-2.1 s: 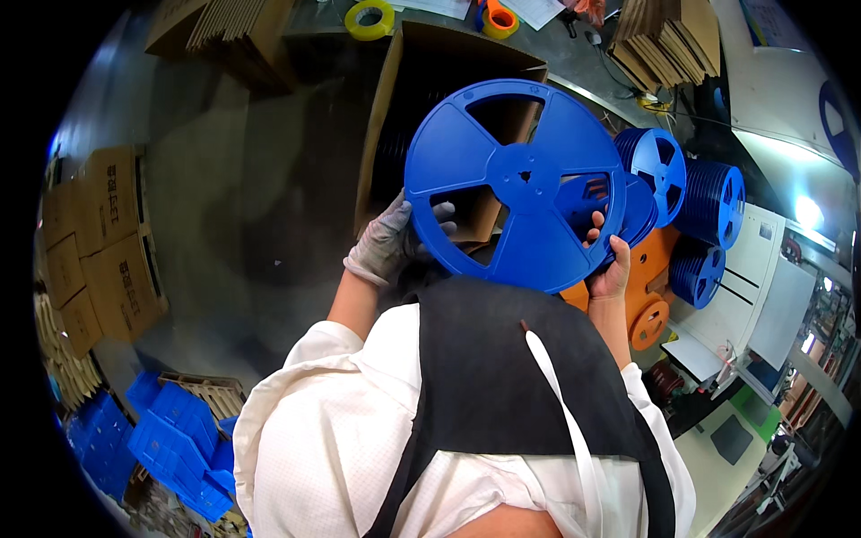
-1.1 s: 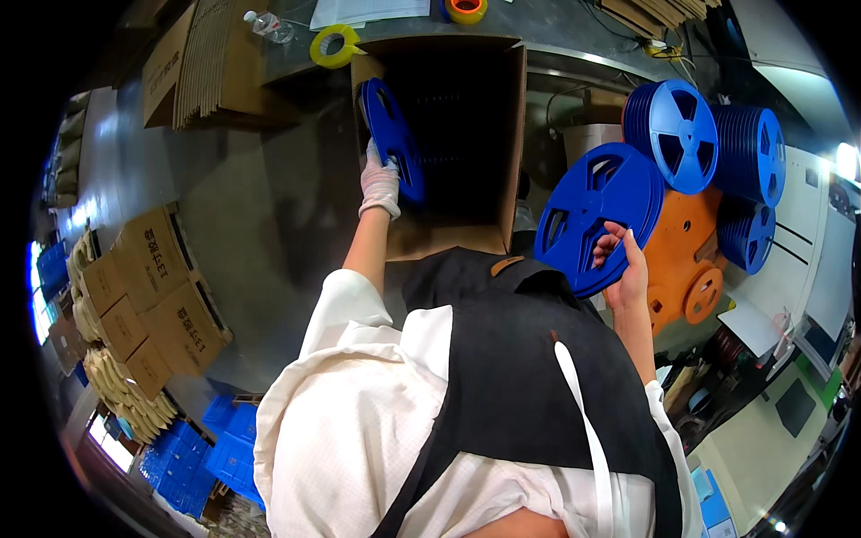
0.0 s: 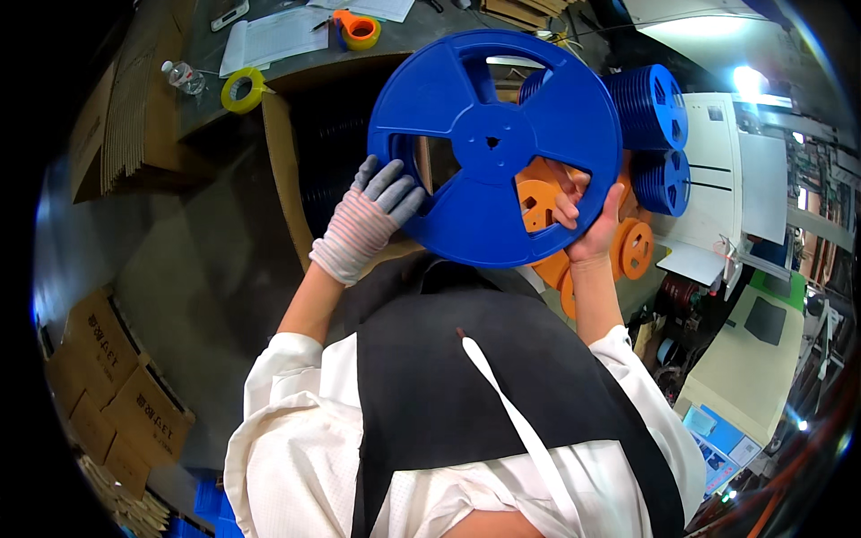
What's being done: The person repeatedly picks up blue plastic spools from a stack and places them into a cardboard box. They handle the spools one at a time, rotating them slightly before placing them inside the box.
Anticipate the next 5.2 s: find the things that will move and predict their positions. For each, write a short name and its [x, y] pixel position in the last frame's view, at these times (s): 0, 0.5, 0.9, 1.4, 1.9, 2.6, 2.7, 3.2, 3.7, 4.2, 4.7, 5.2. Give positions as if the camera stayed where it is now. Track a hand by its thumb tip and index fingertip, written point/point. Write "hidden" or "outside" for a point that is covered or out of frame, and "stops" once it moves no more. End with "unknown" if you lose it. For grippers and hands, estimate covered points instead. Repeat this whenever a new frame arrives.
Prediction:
blue plastic spool: [494, 143] [442, 166] [412, 178] [412, 189] [425, 185] [299, 181] [299, 175] [311, 164] hidden hidden hidden hidden
blue plastic spool: [536, 172] [541, 156] [553, 137] [534, 122] [519, 151] [513, 185] [512, 185] [524, 183] [494, 154] [463, 177] [423, 183] [420, 186]
left hand: [397, 210]/[416, 193] [368, 270]/[370, 247] [347, 284]/[349, 257] [342, 292]/[347, 265] [342, 276]/[350, 244] [307, 214]/[302, 205] [307, 206]/[301, 199] [321, 199]/[303, 183] [374, 218]/[375, 186] [378, 241]/[382, 227] [315, 227]/[326, 228] [318, 233]/[331, 232]
right hand: [627, 185]/[579, 171] [571, 173]/[556, 168] [570, 172]/[548, 151] [558, 190]/[531, 161] [563, 186]/[544, 162] [555, 182]/[534, 176] [557, 185]/[535, 180] [569, 188]/[546, 181] [600, 187]/[565, 174] [622, 185]/[563, 169] [557, 178]/[538, 160] [550, 175]/[532, 175]

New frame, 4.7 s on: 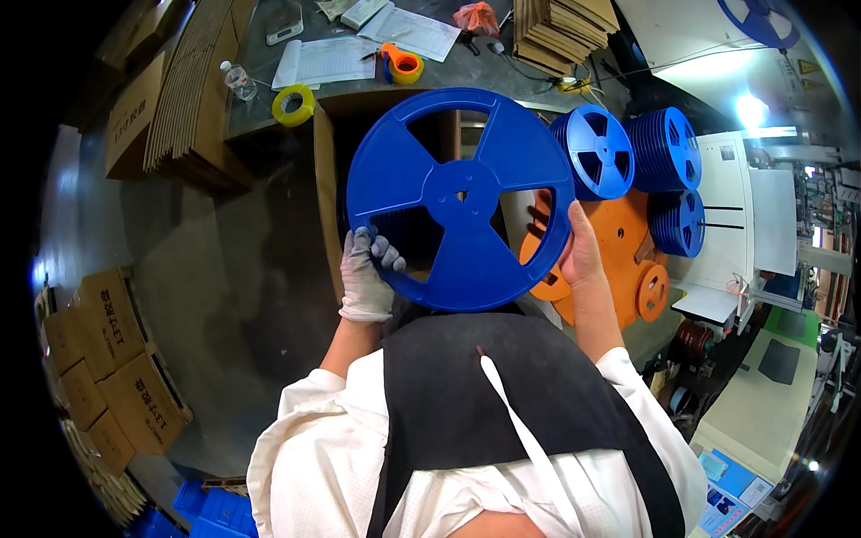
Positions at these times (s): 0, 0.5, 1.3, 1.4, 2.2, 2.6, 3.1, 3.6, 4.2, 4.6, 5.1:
blue plastic spool: [461, 196] [459, 198] [514, 145] [529, 168] [491, 173] [503, 159] [359, 189] [348, 192] [350, 184] [357, 191] hidden
stack of blue spools: [595, 153] [595, 153] [595, 153] [595, 153] [595, 153] [595, 153] [595, 153] [595, 153] [595, 153] [595, 153] [600, 132]
left hand: [360, 226]/[369, 228] [361, 232]/[374, 233] [491, 230]/[482, 207] [538, 272]/[544, 230] [521, 229]/[529, 179] [433, 242]/[446, 204] [364, 244]/[366, 238] [351, 239]/[351, 236] [353, 213]/[354, 210] [384, 249]/[355, 235] [403, 302]/[389, 291]
right hand: [578, 200]/[562, 186] [573, 196]/[557, 196] [504, 195]/[516, 154] [524, 186]/[503, 152] [562, 172]/[484, 160] [554, 149]/[482, 149] [539, 183]/[506, 186] [552, 217]/[525, 221] [557, 225]/[532, 231] [565, 213]/[547, 220] [555, 177]/[571, 173]

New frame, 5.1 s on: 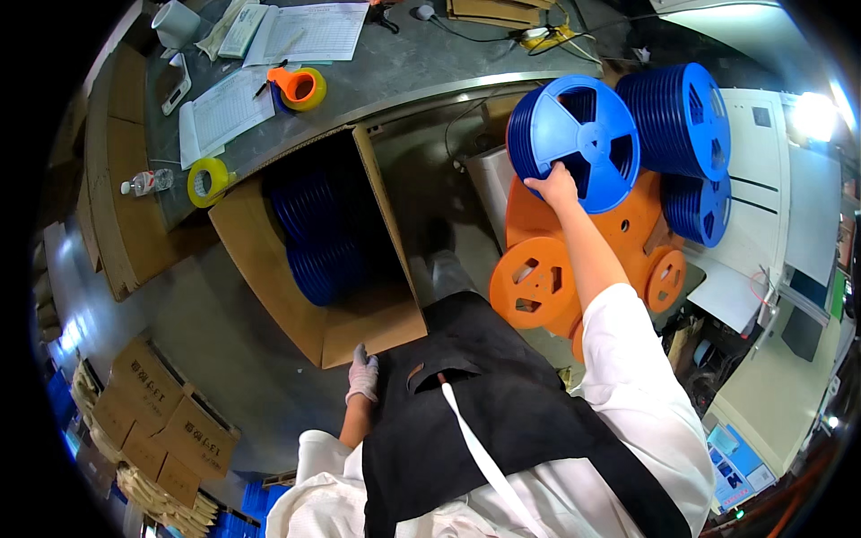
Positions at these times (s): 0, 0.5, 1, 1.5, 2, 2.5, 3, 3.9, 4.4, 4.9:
stack of blue spools: [576, 143] [579, 144] [542, 200] [371, 427] [391, 440] [409, 413] [406, 410] [386, 436] [387, 422] [409, 425]
left hand: [374, 356]/[361, 343] [384, 365]/[372, 355] [374, 341]/[365, 322] [341, 370]/[345, 342] [361, 377]/[349, 332] [354, 337]/[365, 310] [347, 339]/[347, 307] [300, 390]/[255, 349] [395, 447]/[375, 424] [343, 415]/[331, 396]
right hand: [526, 185]/[551, 170] [522, 187]/[533, 175] [489, 263]/[503, 246] [370, 462]/[379, 425] [375, 471]/[387, 430] [397, 467]/[414, 424] [403, 467]/[420, 427] [538, 522]/[498, 501] [533, 513]/[500, 494] [543, 502]/[521, 481]

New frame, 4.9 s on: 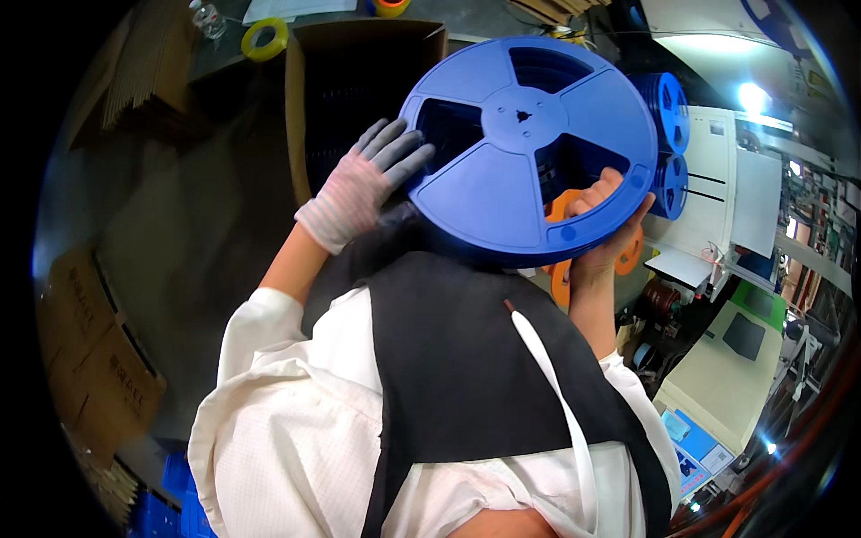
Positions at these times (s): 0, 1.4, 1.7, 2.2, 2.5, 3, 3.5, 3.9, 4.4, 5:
stack of blue spools: [527, 151] [537, 171] [540, 175] [544, 181] [547, 167] [529, 146] [554, 181] [563, 198] [553, 195] [548, 194]
blue plastic spool: [525, 130] [342, 116] [303, 123] [319, 111] [324, 115] hidden hidden hidden hidden hidden
blue plastic spool: hidden [528, 161] [533, 165] [537, 170] [540, 157] [526, 138] [516, 143] [480, 106] [448, 111] [307, 110]
left hand: [407, 197]/[426, 146] [316, 180]/[320, 170] [304, 159]/[300, 156] [318, 134]/[313, 135] [340, 147]/[315, 122] [418, 179]/[441, 169] [410, 183]/[423, 171] [396, 181]/[399, 172] [382, 180]/[384, 172] [311, 152]/[304, 148]
right hand: [652, 197]/[624, 201] [613, 177]/[590, 171] [612, 186]/[590, 178] [612, 197]/[591, 188] [623, 200]/[599, 190] [656, 206]/[623, 200] [638, 178]/[601, 153] [616, 201]/[601, 192] [610, 202]/[593, 193] [606, 203]/[590, 195]

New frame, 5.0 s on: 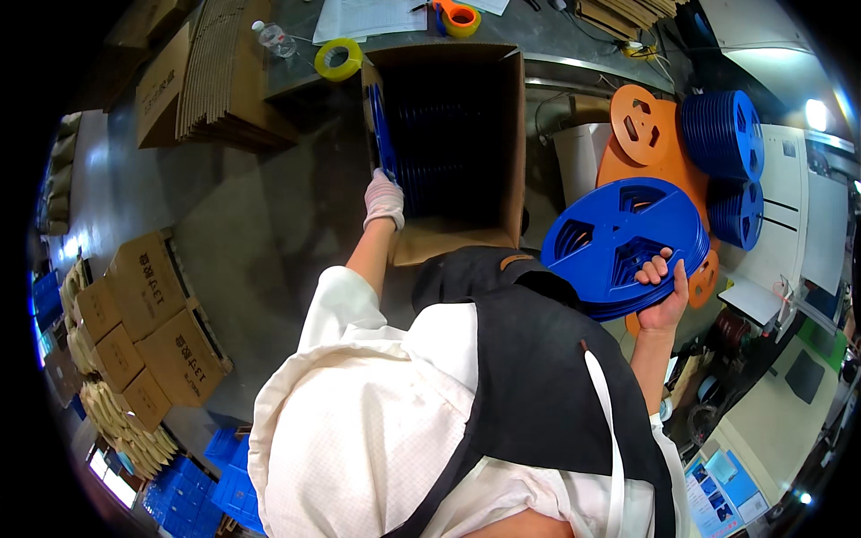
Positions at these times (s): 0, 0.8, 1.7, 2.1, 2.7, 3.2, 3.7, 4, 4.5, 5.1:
stack of blue spools: [624, 246] [633, 232] [631, 232] [646, 257] [626, 245] [625, 247] [629, 247] [631, 242] [619, 210] [651, 234]
blue plastic spool: [620, 235] [630, 219] [615, 209] [508, 137] [489, 149] [385, 153] [384, 143] [390, 143] hidden hidden
blue plastic spool: hidden hidden hidden [642, 247] [619, 232] [620, 235] [626, 237] [627, 232] [612, 199] [568, 129]
left hand: [389, 181]/[383, 176] [465, 184]/[461, 145] [503, 228]/[516, 217] [440, 227]/[440, 209] [432, 234]/[428, 218] [393, 193]/[386, 186] [391, 174]/[382, 168] [411, 201]/[391, 172] [510, 227]/[530, 215] [518, 226]/[515, 219]
right hand: [681, 260]/[666, 250] [706, 278]/[691, 265] [732, 268]/[702, 236] [711, 274]/[691, 251] [698, 261]/[678, 242] [695, 262]/[676, 246] [696, 268]/[678, 253] [704, 267]/[685, 252] [727, 275]/[700, 255] [732, 247]/[695, 222]

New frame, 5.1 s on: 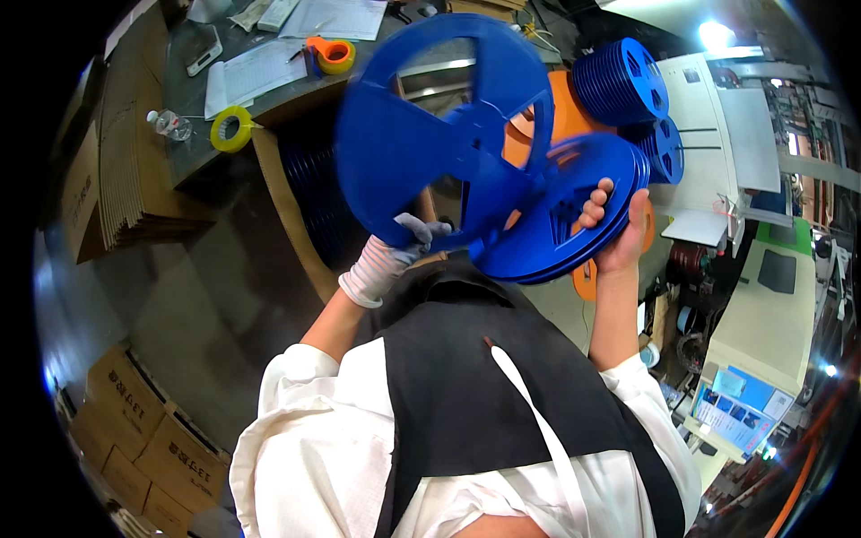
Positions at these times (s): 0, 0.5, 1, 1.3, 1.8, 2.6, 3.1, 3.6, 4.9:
stack of blue spools: [562, 208] [540, 219] [533, 218] [535, 217] [533, 214] [533, 208] [521, 185] [588, 149] [527, 116]
blue plastic spool: [451, 137] [400, 148] [382, 157] [306, 206] [286, 197] hidden hidden hidden hidden
blue plastic spool: [556, 200] [535, 212] [528, 210] [529, 210] [529, 208] [531, 202] [509, 179] [436, 158] [341, 255]
left hand: [430, 245]/[425, 239] [373, 254]/[369, 251] [375, 248]/[364, 239] [331, 249]/[327, 246] [305, 239]/[298, 234] [384, 248]/[377, 214] [428, 239]/[443, 219] [419, 251]/[410, 245] [387, 311]/[387, 303]
right hand: [648, 193]/[603, 183] [619, 199]/[583, 194] [609, 196]/[573, 191] [605, 198]/[569, 194] [602, 203]/[568, 199] [614, 193]/[575, 188] [644, 205]/[596, 188] [572, 150]/[568, 154] [414, 183]/[400, 164]

